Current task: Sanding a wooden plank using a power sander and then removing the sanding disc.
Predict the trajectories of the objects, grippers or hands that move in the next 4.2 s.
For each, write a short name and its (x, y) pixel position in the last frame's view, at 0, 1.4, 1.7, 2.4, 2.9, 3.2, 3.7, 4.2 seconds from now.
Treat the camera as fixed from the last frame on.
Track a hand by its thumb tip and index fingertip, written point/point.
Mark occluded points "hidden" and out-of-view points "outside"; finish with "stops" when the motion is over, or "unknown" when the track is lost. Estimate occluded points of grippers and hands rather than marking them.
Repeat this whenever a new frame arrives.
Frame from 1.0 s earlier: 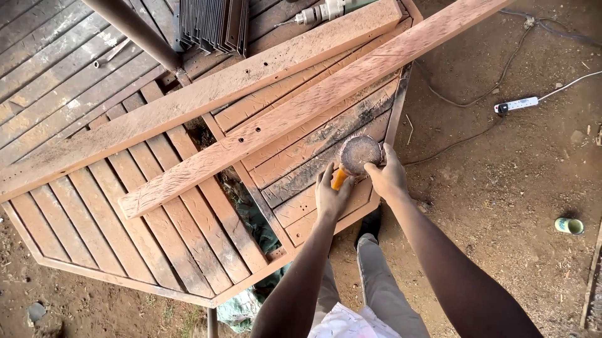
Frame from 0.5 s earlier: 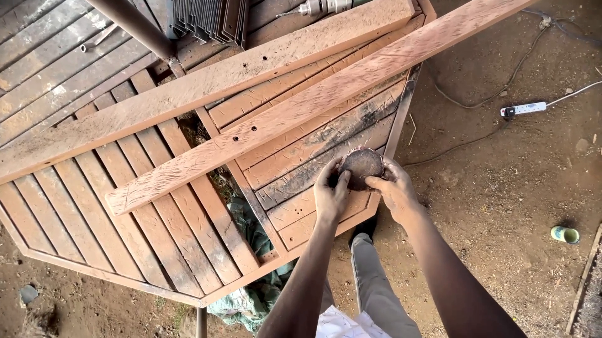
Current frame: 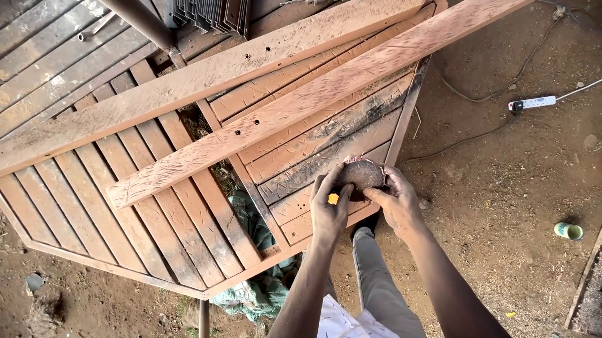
orange and grey power sander: (346, 192) (349, 186) (346, 178) (345, 179) (340, 186) stops
round dark sanding disc: (361, 177) (363, 171) (358, 157) (357, 151) (355, 151) (356, 151) (355, 153) (360, 152)
left hand: (350, 184)/(339, 164) (351, 178)/(344, 167) (346, 159)/(342, 145) (350, 153)/(341, 142) (347, 150)/(341, 145) (345, 146)/(339, 141) (338, 137)/(338, 141) (354, 161)/(348, 165)
right hand: (369, 193)/(381, 167) (360, 186)/(375, 164) (359, 170)/(368, 150) (361, 161)/(371, 151) (360, 162)/(371, 149) (360, 161)/(372, 151) (372, 155)/(368, 156) (356, 200)/(357, 199)

